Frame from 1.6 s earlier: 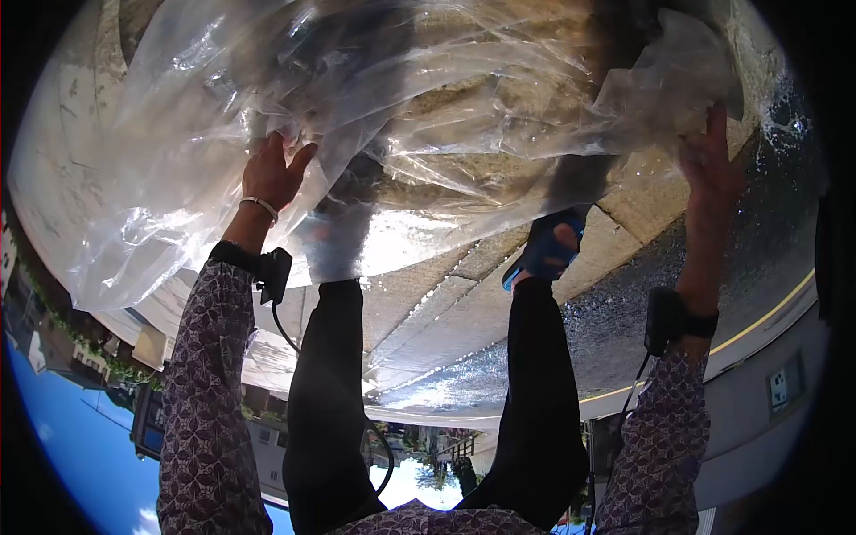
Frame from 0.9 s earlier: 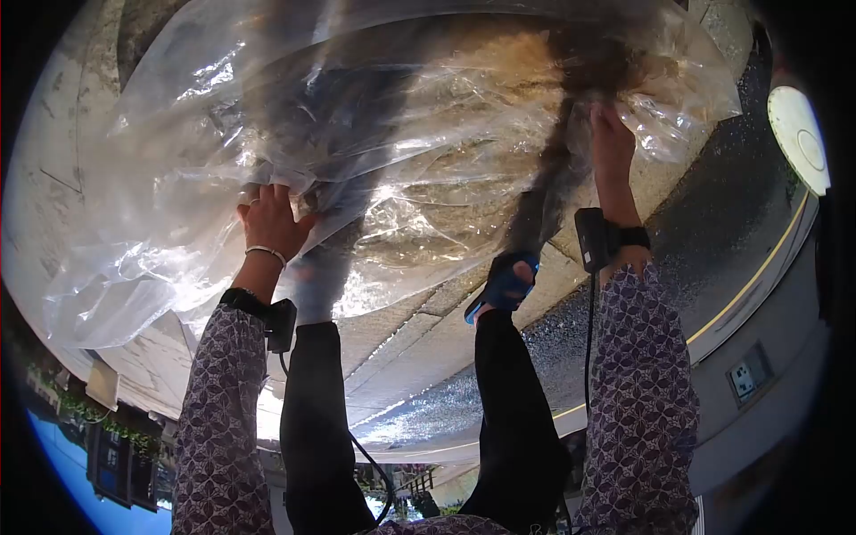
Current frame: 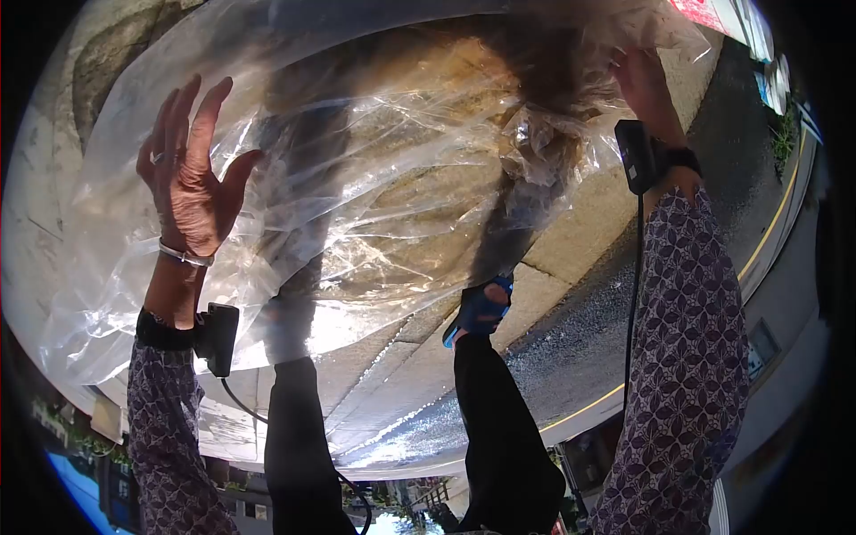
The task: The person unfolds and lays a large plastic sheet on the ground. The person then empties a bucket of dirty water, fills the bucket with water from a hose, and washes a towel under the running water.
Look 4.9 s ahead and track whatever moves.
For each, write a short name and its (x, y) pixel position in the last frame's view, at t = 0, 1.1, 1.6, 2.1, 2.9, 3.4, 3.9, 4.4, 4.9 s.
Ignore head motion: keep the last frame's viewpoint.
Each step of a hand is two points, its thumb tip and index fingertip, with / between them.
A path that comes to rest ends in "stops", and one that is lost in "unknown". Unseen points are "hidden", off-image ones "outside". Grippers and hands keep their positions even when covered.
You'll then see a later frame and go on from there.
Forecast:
large clear plastic sheet: (374, 167) (287, 197) (275, 238) (331, 234) (334, 241) (317, 240) (278, 241) (297, 260) (315, 260)
left hand: (244, 149)/(230, 79) (274, 282)/(266, 242) (159, 180)/(141, 158) (203, 305)/(215, 297) (115, 280)/(118, 275) (226, 364)/(191, 327) (195, 342)/(185, 323) (259, 374)/(230, 341) (184, 354)/(184, 342)
right hand: (618, 27)/(612, 10) (426, 113)/(429, 74) (503, 36)/(504, 38) (528, 175)/(524, 155) (601, 234)/(610, 198) (575, 225)/(574, 202) (268, 309)/(240, 278) (528, 304)/(546, 287) (578, 311)/(578, 313)

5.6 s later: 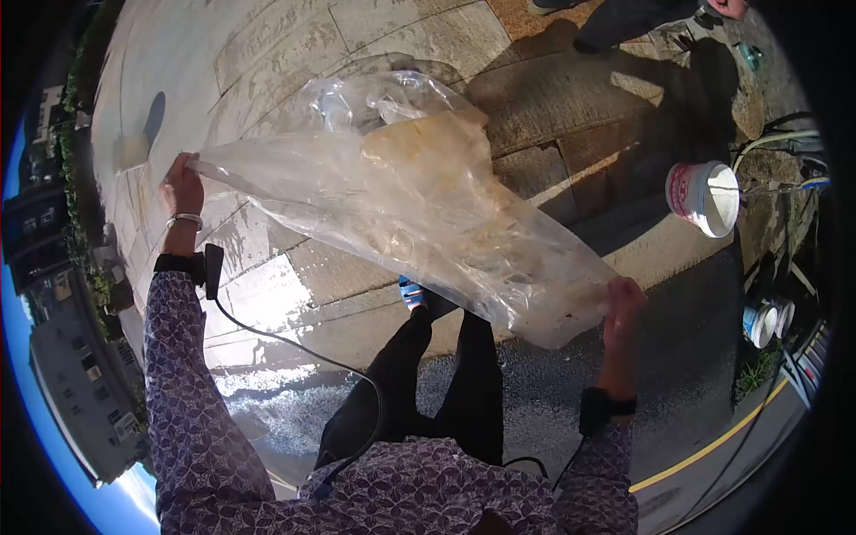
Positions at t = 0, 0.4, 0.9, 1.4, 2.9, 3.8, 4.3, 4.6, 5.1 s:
large clear plastic sheet: (421, 207) (211, 130) (87, 302) (148, 450) (268, 486) outside (386, 531) outside outside
left hand: (186, 162)/(191, 152) (38, 248)/(39, 245) unknown

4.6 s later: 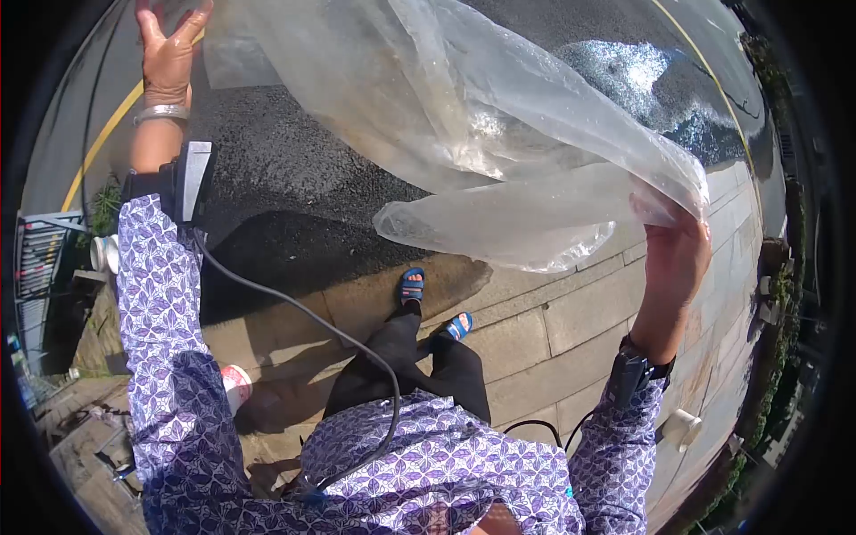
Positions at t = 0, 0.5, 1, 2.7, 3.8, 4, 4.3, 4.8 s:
large clear plastic sheet: (468, 120) (493, 85) (474, 177) hidden (420, 331) (410, 328) (422, 327) (418, 460)
left hand: (235, 32)/(207, 17) (381, 162)/(364, 148) (591, 247)/(591, 243) unknown
right hand: (697, 209)/(676, 175) (752, 143)/(731, 105) (546, 267)/(547, 251) unknown

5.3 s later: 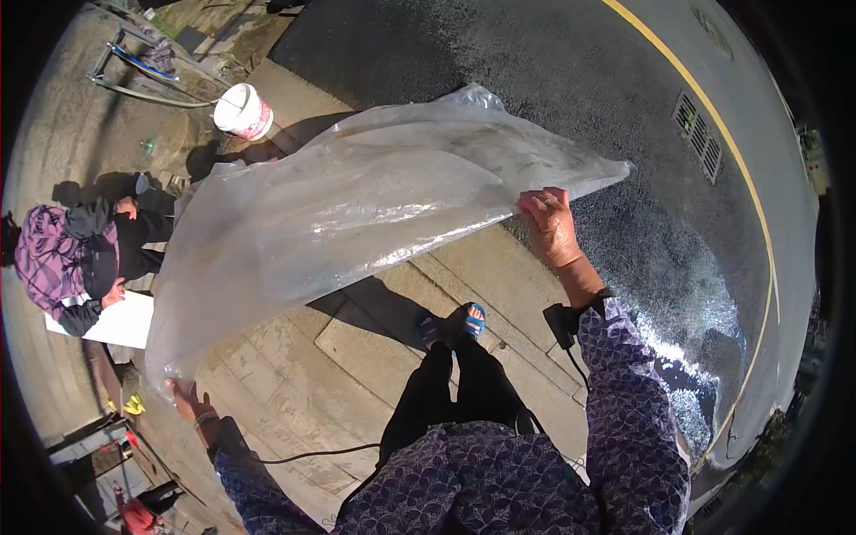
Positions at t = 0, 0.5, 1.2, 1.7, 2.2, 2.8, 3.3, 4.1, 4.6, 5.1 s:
large clear plastic sheet: (374, 194) (383, 227) (352, 245) (322, 262) (330, 385) (318, 515) (289, 522) (230, 522) (240, 486) (300, 463)
left hand: (166, 374)/(177, 372) (349, 260)/(369, 259) (370, 317)/(378, 312) (451, 403)/(417, 380) (385, 446)/(388, 442) (344, 517)/(345, 516) outside (237, 534)/(238, 534) (236, 515)/(237, 510) (279, 499)/(282, 495)
right hand: (524, 209)/(522, 203) (431, 285)/(421, 271) (445, 328)/(440, 319) (378, 330)/(377, 329) (325, 384)/(331, 383) (247, 496)/(252, 496) (201, 485)/(202, 473) (258, 496)/(256, 483) (280, 487)/(283, 478) (307, 458)/(303, 448)

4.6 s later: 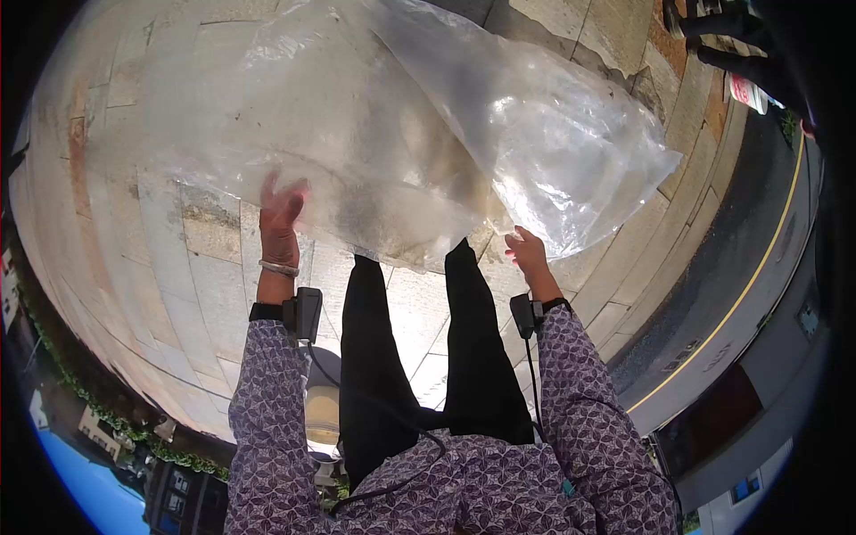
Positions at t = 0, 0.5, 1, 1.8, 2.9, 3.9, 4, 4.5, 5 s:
large clear plastic sheet: (401, 127) (421, 177) (471, 121) (322, 69) (757, 391) (462, 349) (465, 351) (438, 378) (450, 375)
left hand: (293, 192)/(278, 167) (400, 222)/(404, 220) (313, 177)/(322, 179) (173, 186)/(187, 191) unknown
right hand: (505, 236)/(517, 225) (507, 212)/(537, 206) (724, 169)/(723, 170) (448, 200)/(452, 205) outside (383, 416)/(383, 399) (366, 415)/(362, 405) (345, 459)/(343, 455) (372, 477)/(366, 473)

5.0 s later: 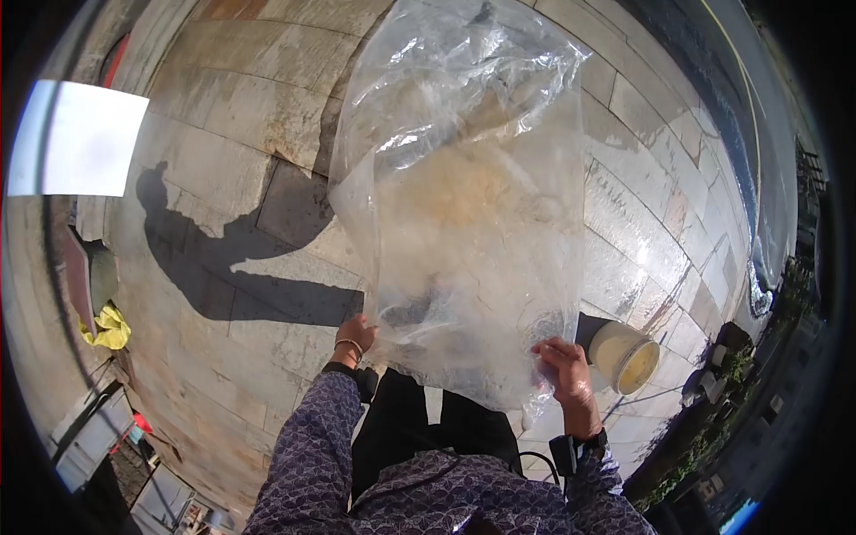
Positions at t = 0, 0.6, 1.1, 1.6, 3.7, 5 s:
large clear plastic sheet: (461, 201) (491, 226) (543, 71) hidden (683, 54) (402, 203)
left hand: (374, 323)/(362, 318) (385, 275)/(376, 279) (307, 16)/(319, 37) unknown
right hand: (547, 345)/(538, 349) (611, 342)/(603, 344) (724, 205)/(707, 186) unknown

